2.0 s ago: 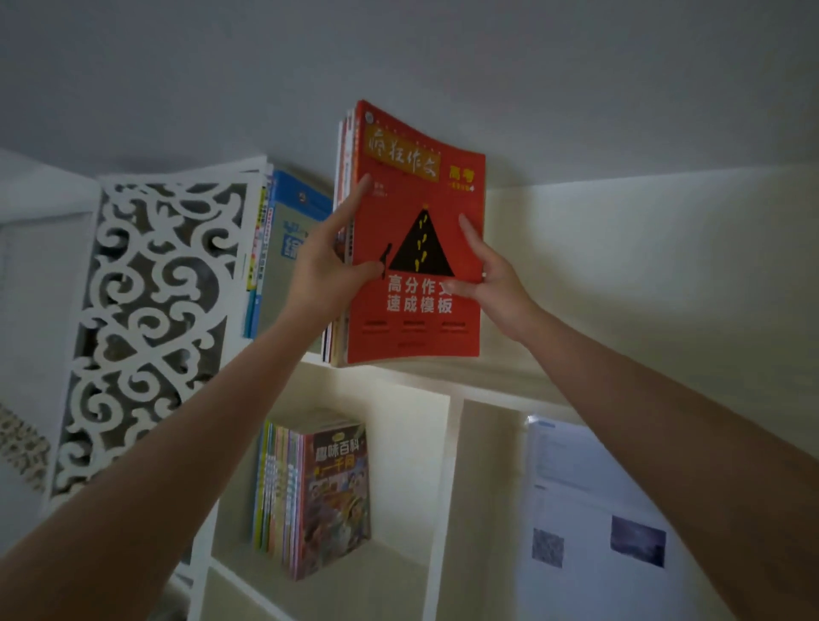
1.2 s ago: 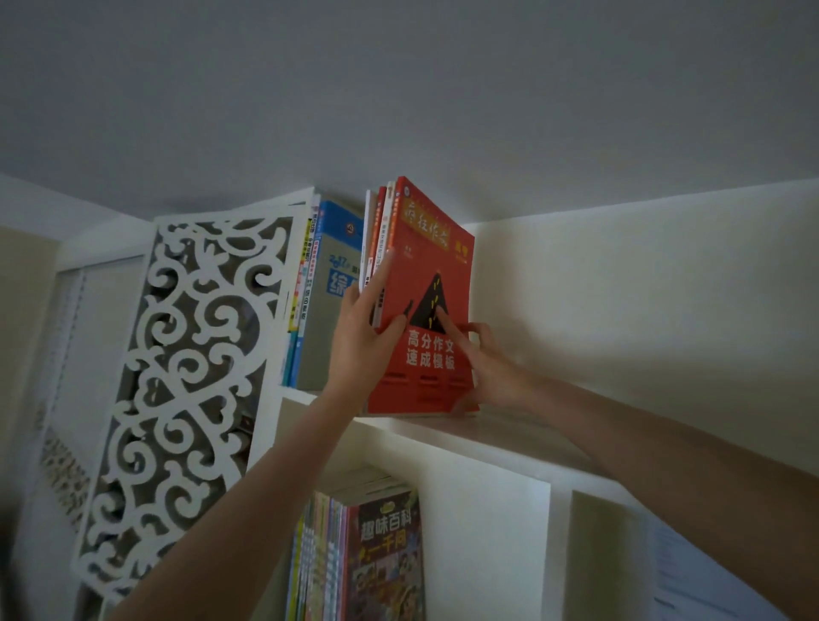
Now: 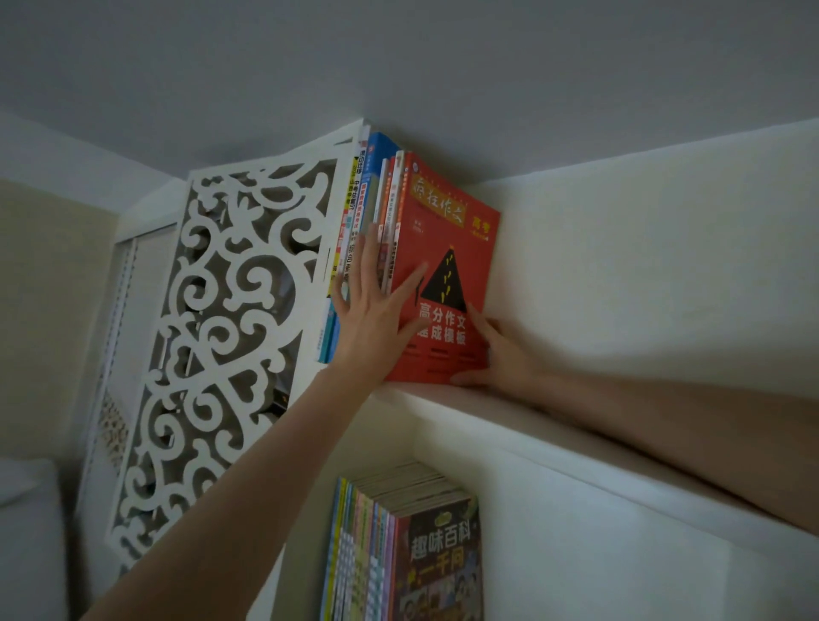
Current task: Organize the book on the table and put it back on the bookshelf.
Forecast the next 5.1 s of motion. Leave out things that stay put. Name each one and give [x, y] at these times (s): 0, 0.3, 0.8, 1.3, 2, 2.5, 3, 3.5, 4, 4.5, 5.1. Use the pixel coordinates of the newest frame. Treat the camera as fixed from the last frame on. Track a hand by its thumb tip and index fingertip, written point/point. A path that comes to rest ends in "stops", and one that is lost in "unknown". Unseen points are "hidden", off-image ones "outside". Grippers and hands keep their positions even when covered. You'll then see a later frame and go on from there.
stack of magazines with red cover: [438, 275] [437, 277] [437, 276] [441, 270] [673, 412] hidden hidden hidden hidden hidden hidden
left hand: [429, 316]/[422, 251] [401, 352]/[404, 271] [398, 360]/[403, 270] [429, 361]/[415, 265] outside unknown
right hand: [449, 380]/[473, 299] [444, 376]/[474, 304] [456, 377]/[472, 319] [453, 376]/[496, 304] unknown

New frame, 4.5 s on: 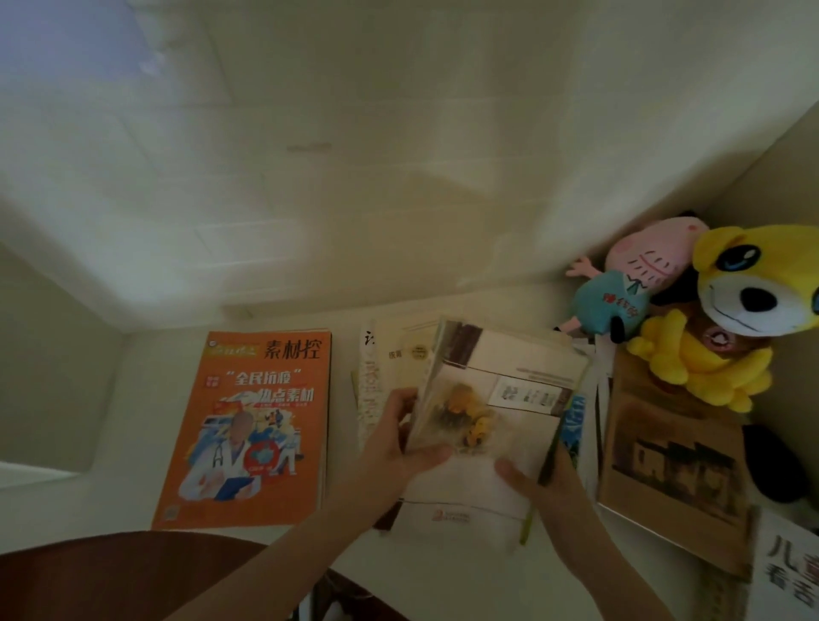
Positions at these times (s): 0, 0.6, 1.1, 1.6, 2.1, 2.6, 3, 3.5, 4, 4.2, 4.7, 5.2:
book stack with white and brown Analects cover: [484, 435] [503, 381] [469, 430] [458, 439] [458, 435] [456, 445] [455, 368] [445, 363] [353, 377] [274, 408] [236, 418] [246, 422]
cream book with red title: [407, 352] [407, 352] [407, 352] [407, 352] [407, 352] [407, 352] [407, 352] [407, 352] [407, 352] [407, 352] [407, 352] [413, 374]
left hand: [453, 452]/[431, 404] [449, 408]/[431, 344] [440, 424]/[413, 389] [437, 426]/[397, 390] [429, 439]/[413, 436] [431, 441]/[402, 402] [417, 405]/[413, 370] [405, 400]/[402, 363] [315, 379]/[306, 331] [264, 393]/[256, 354] [223, 401]/[219, 375] [215, 395]/[193, 382]
right hand: [489, 464]/[520, 418] [511, 403]/[519, 376] [486, 408]/[503, 408] [474, 418]/[512, 411] [467, 432]/[518, 380] [476, 443]/[513, 384] [478, 407]/[498, 367] [476, 414]/[481, 373] [376, 383]/[383, 344] [298, 394]/[312, 388] [273, 406]/[324, 377] [477, 391]/[490, 389]

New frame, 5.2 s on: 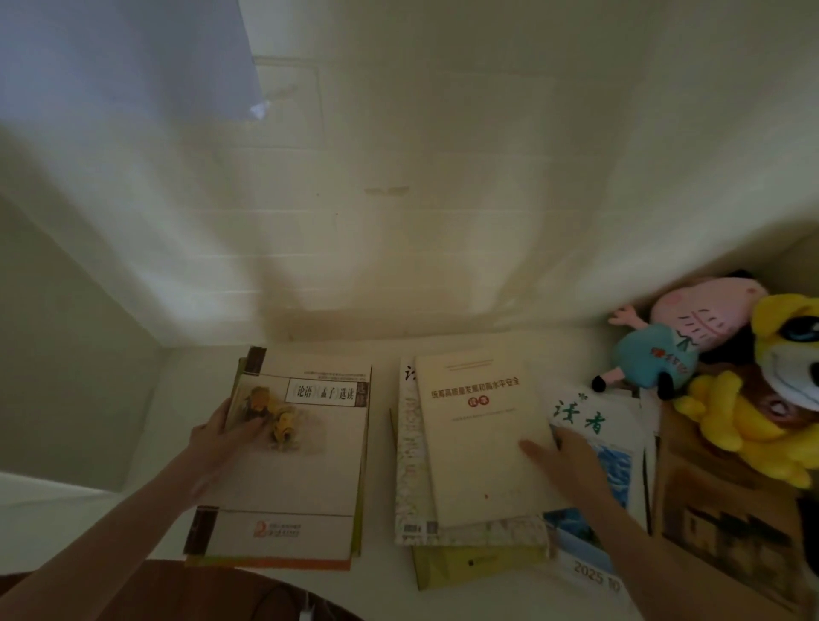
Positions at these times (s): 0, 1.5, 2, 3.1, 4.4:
cream book with red title: [486, 433] [285, 457] stops
Reader magazine with illustrated couple: [412, 467] [412, 467] [412, 467] [536, 464] [615, 486]
yellow-green history book with flower: [473, 565] [473, 565] [473, 565] [446, 497] [418, 412]
left hand: [257, 422]/[231, 404] [257, 463]/[227, 386] [261, 446]/[220, 393] [449, 482]/[428, 455] [370, 386]/[355, 351]
right hand: [522, 440]/[533, 438] [312, 506]/[376, 415] [321, 512]/[344, 416] [586, 477]/[592, 466] [466, 416]/[498, 342]

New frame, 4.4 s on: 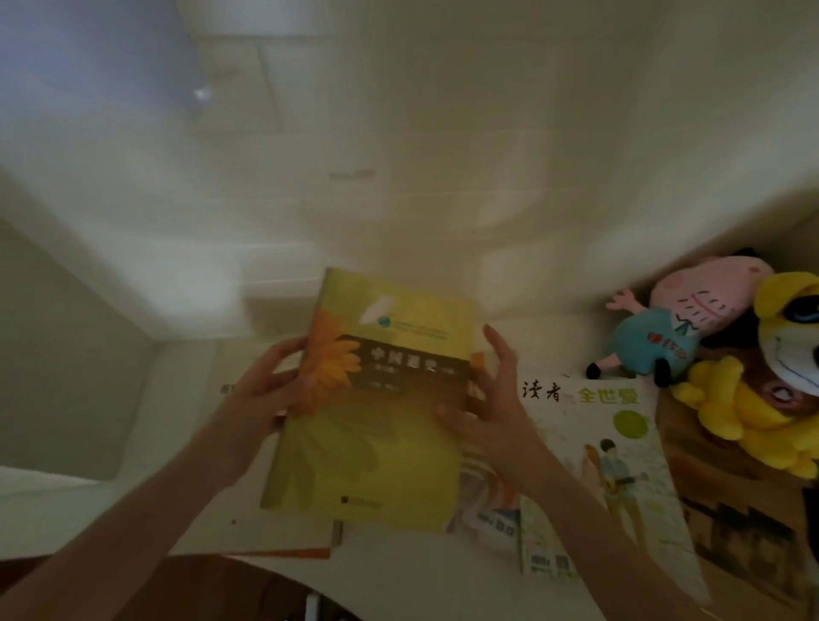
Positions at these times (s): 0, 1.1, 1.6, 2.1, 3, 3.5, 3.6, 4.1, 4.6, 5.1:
Reader magazine with illustrated couple: [608, 474] [608, 474] [608, 474] [608, 474] [608, 474] [608, 474] [608, 474] [608, 474] [583, 474] [566, 473]
yellow-green history book with flower: [377, 403] [258, 443] [267, 446] [267, 446] hidden hidden hidden hidden hidden hidden
orange and white textbook: [476, 467] [449, 429] [436, 432] [446, 382] [262, 442] [260, 444] [255, 445] [268, 419] stops
orange magazine with doctor illustration: [288, 553] [288, 553] [288, 553] [288, 553] [288, 553] [277, 557] [276, 559] [361, 410] stops
Reader magazine with blue mountain cover: [502, 522] [502, 522] [502, 522] [502, 522] [502, 522] [502, 522] [502, 522] [502, 522] [529, 490] hidden
left hand: [331, 377]/[321, 342] [352, 430]/[369, 386] [255, 443]/[252, 389] [226, 426]/[223, 389] [205, 466]/[208, 406] unknown
right hand: [438, 406]/[473, 330] [483, 451]/[520, 427] [463, 460]/[490, 446] [487, 399]/[495, 380] [281, 482]/[319, 398] [295, 488]/[346, 411] [284, 487]/[340, 409] [424, 458]/[455, 408] [632, 526]/[676, 511] [566, 566]/[639, 529]

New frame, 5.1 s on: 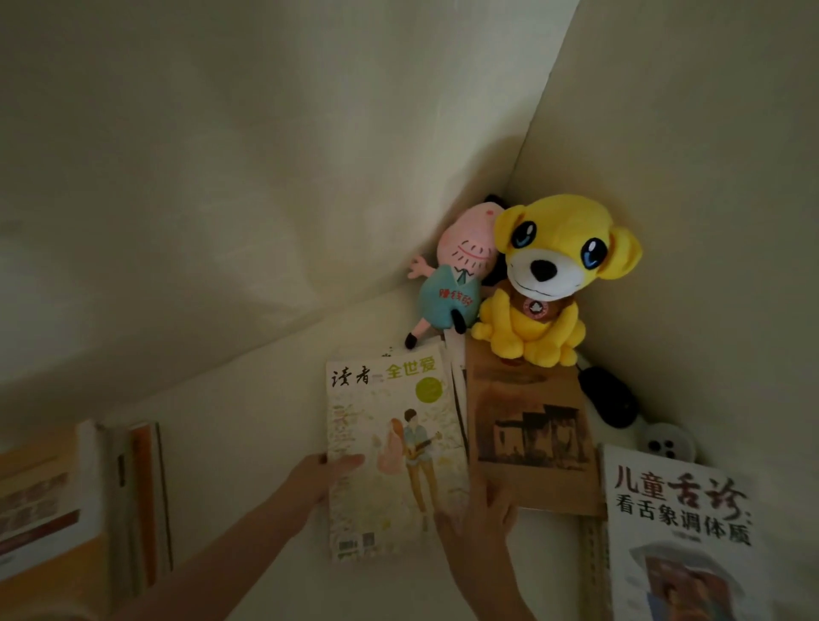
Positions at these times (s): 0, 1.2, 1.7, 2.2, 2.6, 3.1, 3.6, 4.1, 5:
Reader magazine with illustrated couple: [394, 448] [321, 480] [324, 468] [324, 439] [307, 458] [315, 462] [327, 521] [330, 507] [330, 507]
book stack with white tongue-diagnosis cover: [681, 551] [681, 551] [681, 551] [681, 551] [681, 551] [681, 551] [681, 551] [681, 551] [710, 596]
left hand: [372, 466]/[364, 465] [296, 489]/[293, 475] [293, 510]/[285, 454] [284, 483]/[274, 444] [276, 484]/[259, 434] [270, 467]/[254, 424] [289, 493]/[254, 422] [507, 551]/[492, 479] outside/[634, 515]
right hand: [418, 534]/[468, 466] [350, 474]/[408, 437] [371, 467]/[417, 393] [375, 470]/[385, 428] [367, 482]/[388, 429] [364, 439]/[377, 400] [360, 480]/[395, 417] [532, 502]/[580, 443] [721, 609]/[753, 549]

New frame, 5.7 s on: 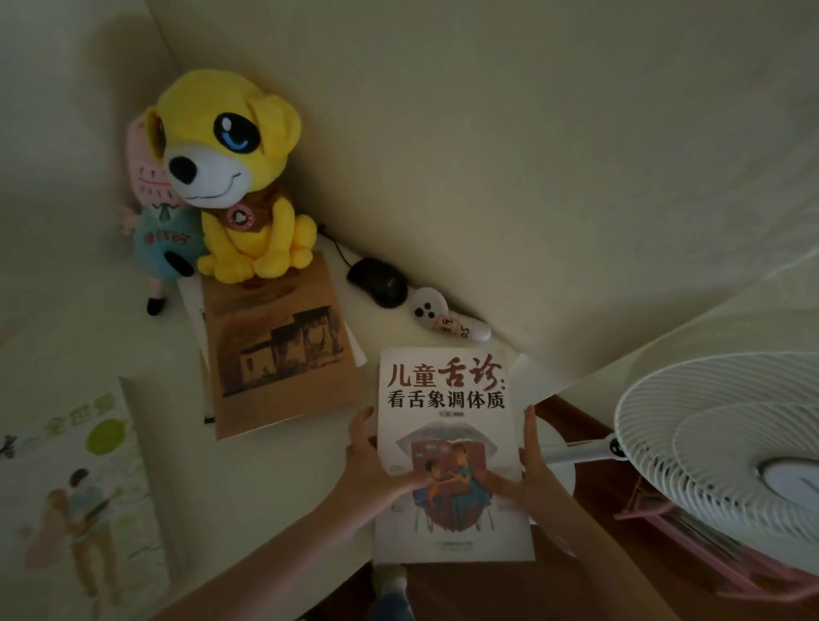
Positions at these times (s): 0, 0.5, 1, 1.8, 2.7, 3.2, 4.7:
book stack with white tongue-diagnosis cover: [450, 455] [446, 475] [372, 529] [432, 454] [427, 446] stops
brown book with village houses: [282, 346] [282, 346] [282, 346] [282, 346] [240, 371] [268, 368] [30, 549]
left hand: [438, 482]/[375, 406] [427, 483]/[401, 454] [346, 537]/[321, 499] [412, 460]/[385, 439] [189, 440]/[169, 378] [231, 410]/[209, 400] outside
right hand: [476, 474]/[527, 406] [474, 498]/[486, 439] [403, 554]/[415, 489] [442, 495]/[459, 444] [302, 383]/[305, 338] [326, 347]/[324, 326] [102, 546]/[106, 493]

